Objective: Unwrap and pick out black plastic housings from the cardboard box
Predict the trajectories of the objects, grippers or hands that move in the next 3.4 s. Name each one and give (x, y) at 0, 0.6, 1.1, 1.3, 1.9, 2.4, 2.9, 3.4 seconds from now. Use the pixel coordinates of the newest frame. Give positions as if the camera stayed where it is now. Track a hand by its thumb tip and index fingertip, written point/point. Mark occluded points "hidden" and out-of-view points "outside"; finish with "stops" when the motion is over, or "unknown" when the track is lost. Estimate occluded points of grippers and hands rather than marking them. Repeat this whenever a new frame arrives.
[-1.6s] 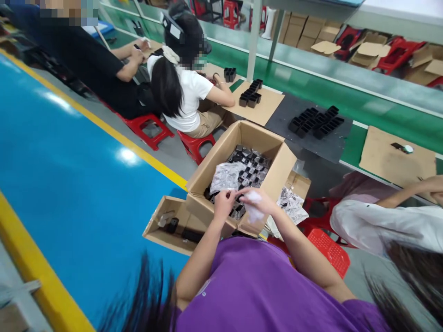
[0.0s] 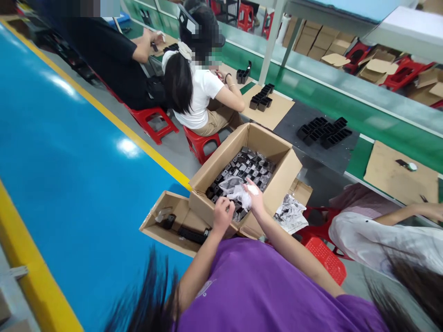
bunch of white plastic wrappers: (247, 196) (247, 238) (251, 235) (251, 208) (243, 211) (225, 216) (215, 264) (183, 303)
clear plastic bag: (231, 187) (221, 196) (234, 197) (240, 197) (233, 213) hidden hidden hidden
left hand: (230, 202)/(231, 209) (221, 194)/(218, 191) unknown
right hand: (245, 185)/(243, 182) (237, 231)/(239, 232) (247, 227)/(245, 228) (250, 201)/(248, 202) (241, 208)/(239, 210) (225, 220)/(225, 218) (220, 264)/(216, 249) (189, 306)/(182, 289)

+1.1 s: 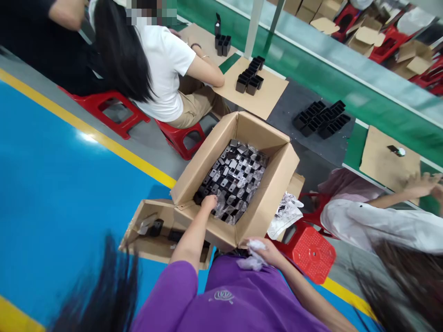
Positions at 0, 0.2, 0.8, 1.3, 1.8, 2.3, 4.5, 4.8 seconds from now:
bunch of white plastic wrappers: (253, 255) (251, 223) (241, 223) (221, 235) (215, 294) outside (149, 316) (231, 323)
clear plastic bag: (228, 205) (235, 205) (230, 229) hidden hidden hidden hidden hidden
right hand: (249, 248)/(246, 246) (248, 215)/(246, 215) (237, 221)/(236, 222) (221, 241)/(220, 237) (221, 295)/(215, 275) outside outside outside/(230, 319)

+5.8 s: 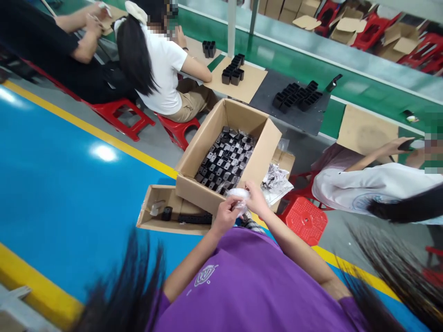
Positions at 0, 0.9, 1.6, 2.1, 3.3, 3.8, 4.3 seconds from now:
bunch of white plastic wrappers: (239, 198) (238, 190) (215, 173) (201, 163) (204, 168) stops
left hand: (244, 204)/(243, 203) (241, 196)/(243, 195) unknown
right hand: (240, 198)/(239, 193) (238, 190)/(239, 188) (217, 166)/(217, 162) (226, 177)/(228, 175) (227, 186)/(226, 185) stops

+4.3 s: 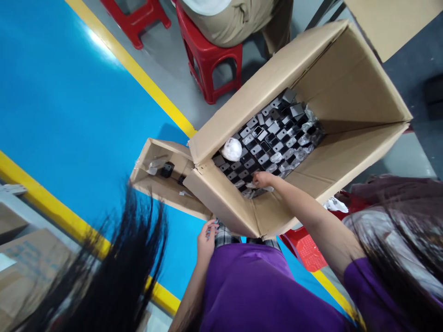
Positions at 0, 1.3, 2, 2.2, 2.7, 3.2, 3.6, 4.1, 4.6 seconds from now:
left hand: (215, 224)/(215, 222) (217, 226)/(217, 223) (215, 230)/(215, 228) (215, 231)/(215, 230) (221, 237)/(221, 235) (220, 235)/(220, 234) (219, 234)/(220, 233) stops
right hand: (249, 183)/(249, 179) (253, 183)/(256, 181) (240, 186)/(241, 186) (242, 185)/(238, 185) (239, 188)/(239, 184) (237, 188)/(237, 184) (234, 187)/(236, 184) (248, 192)/(246, 188) (244, 195)/(244, 191)

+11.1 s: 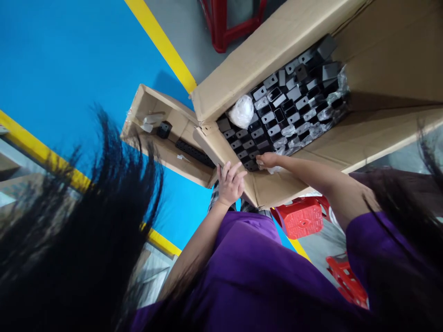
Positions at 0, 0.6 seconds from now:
right hand: (258, 167)/(258, 163) (283, 160)/(277, 158)

